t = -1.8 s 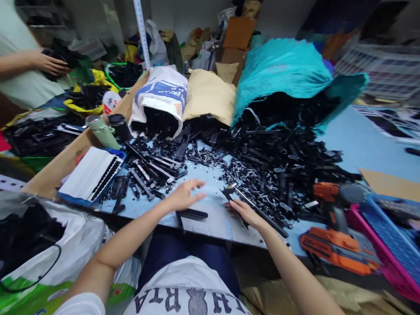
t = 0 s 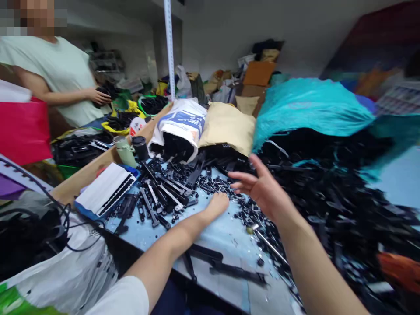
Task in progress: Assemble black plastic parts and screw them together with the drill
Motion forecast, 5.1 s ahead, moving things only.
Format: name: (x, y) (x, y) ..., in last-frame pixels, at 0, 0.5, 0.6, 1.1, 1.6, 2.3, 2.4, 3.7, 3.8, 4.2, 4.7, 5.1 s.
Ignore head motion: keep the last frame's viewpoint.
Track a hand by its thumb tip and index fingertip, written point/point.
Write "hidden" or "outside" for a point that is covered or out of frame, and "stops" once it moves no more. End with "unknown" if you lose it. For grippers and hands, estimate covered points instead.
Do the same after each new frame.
black plastic channel bar with hinged strut: (206, 254) (206, 254) (206, 254) (203, 254) (203, 261) (200, 258) (192, 254) (190, 253) (190, 253) (212, 261) outside (234, 250)
flat black plastic arm: (241, 274) (241, 274) (241, 274) (241, 274) (241, 274) (241, 274) (241, 274) (241, 274) (241, 274) (226, 277) outside hidden
left hand: (227, 201)/(229, 202) (199, 224)/(198, 219) (192, 232)/(192, 224) (180, 241)/(185, 242) (190, 245)/(188, 235) (187, 241)/(191, 228) (186, 242)/(188, 224) (192, 259)/(189, 255) (192, 261)/(188, 256) (205, 273)/(214, 255) outside (230, 261)/(225, 241)
right hand: (256, 178)/(246, 159) (247, 206)/(247, 204) (246, 207)/(245, 205) (242, 216)/(240, 213) (222, 253)/(224, 257) (209, 266)/(204, 249) (192, 257)/(187, 240) (198, 251)/(185, 238) (199, 253)/(186, 240) (227, 283)/(226, 262) outside (227, 210)/(225, 206)

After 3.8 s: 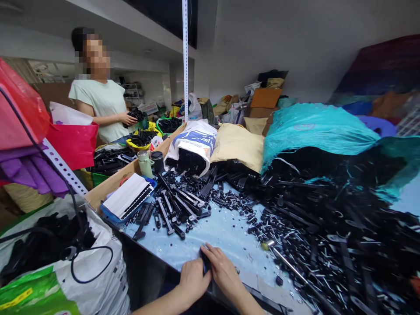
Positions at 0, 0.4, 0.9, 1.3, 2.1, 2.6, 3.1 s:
black plastic channel bar with hinged strut: (207, 260) (229, 270) outside (250, 256) (230, 218) stops
flat black plastic arm: (262, 300) (244, 292) outside hidden hidden hidden hidden
black plastic channel bar with hinged strut: hidden hidden hidden hidden (239, 206) (235, 258) (234, 242)
left hand: (208, 272)/(204, 268) (222, 284)/(231, 266) outside (247, 269)/(241, 253) unknown
right hand: (215, 264)/(201, 249) (246, 300)/(243, 277) outside (241, 222)/(240, 218) (244, 212)/(246, 211) (237, 271)/(236, 256) (233, 235)/(228, 230)

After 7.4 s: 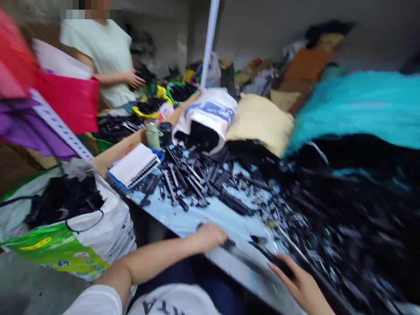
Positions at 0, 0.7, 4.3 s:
flat black plastic arm: (272, 259) (233, 254) (247, 261)
left hand: (222, 240)/(224, 244) (235, 262)/(232, 244) (207, 217)/(209, 222)
right hand: (272, 269)/(273, 261) (245, 262)/(247, 262) (252, 249)/(250, 247)

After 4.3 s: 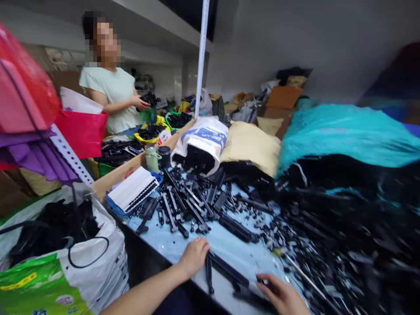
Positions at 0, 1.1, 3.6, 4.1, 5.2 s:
black plastic channel bar with hinged strut: (228, 269) (231, 269) outside (240, 234) hidden
left hand: (207, 245)/(210, 251) (218, 254)/(216, 246) outside/(270, 297) (234, 226)/(232, 219) (202, 209)/(198, 210)
right hand: (259, 282)/(256, 280) (252, 286)/(247, 283) (270, 266)/(265, 251) (215, 177)/(219, 174) (227, 234)/(230, 231)

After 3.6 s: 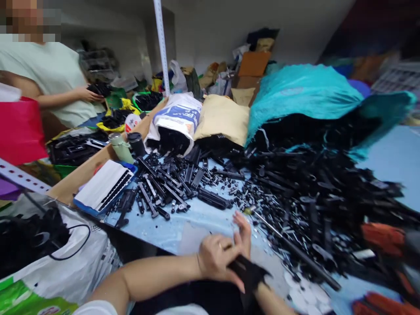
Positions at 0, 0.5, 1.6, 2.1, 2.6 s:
black plastic channel bar with hinged strut: (245, 272) (214, 212) hidden (219, 210) (219, 210)
black plastic channel bar with hinged strut: hidden hidden (208, 211) (205, 226) (204, 222)
left hand: (247, 271)/(239, 252) (209, 200)/(207, 194) (174, 191)/(171, 193) (189, 213)/(194, 210) (190, 217)/(194, 206)
right hand: (238, 228)/(235, 216) (190, 157)/(195, 153) (201, 209)/(204, 205) (200, 214)/(199, 204) (200, 216)/(197, 201)

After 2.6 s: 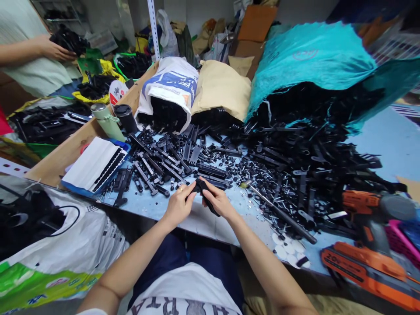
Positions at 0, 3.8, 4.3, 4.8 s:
black plastic channel bar with hinged strut: (208, 197) (187, 216) (187, 216) (199, 209)
left hand: (193, 193)/(197, 182) (58, 135)/(87, 124) (193, 183)/(192, 179) (215, 214)/(212, 211)

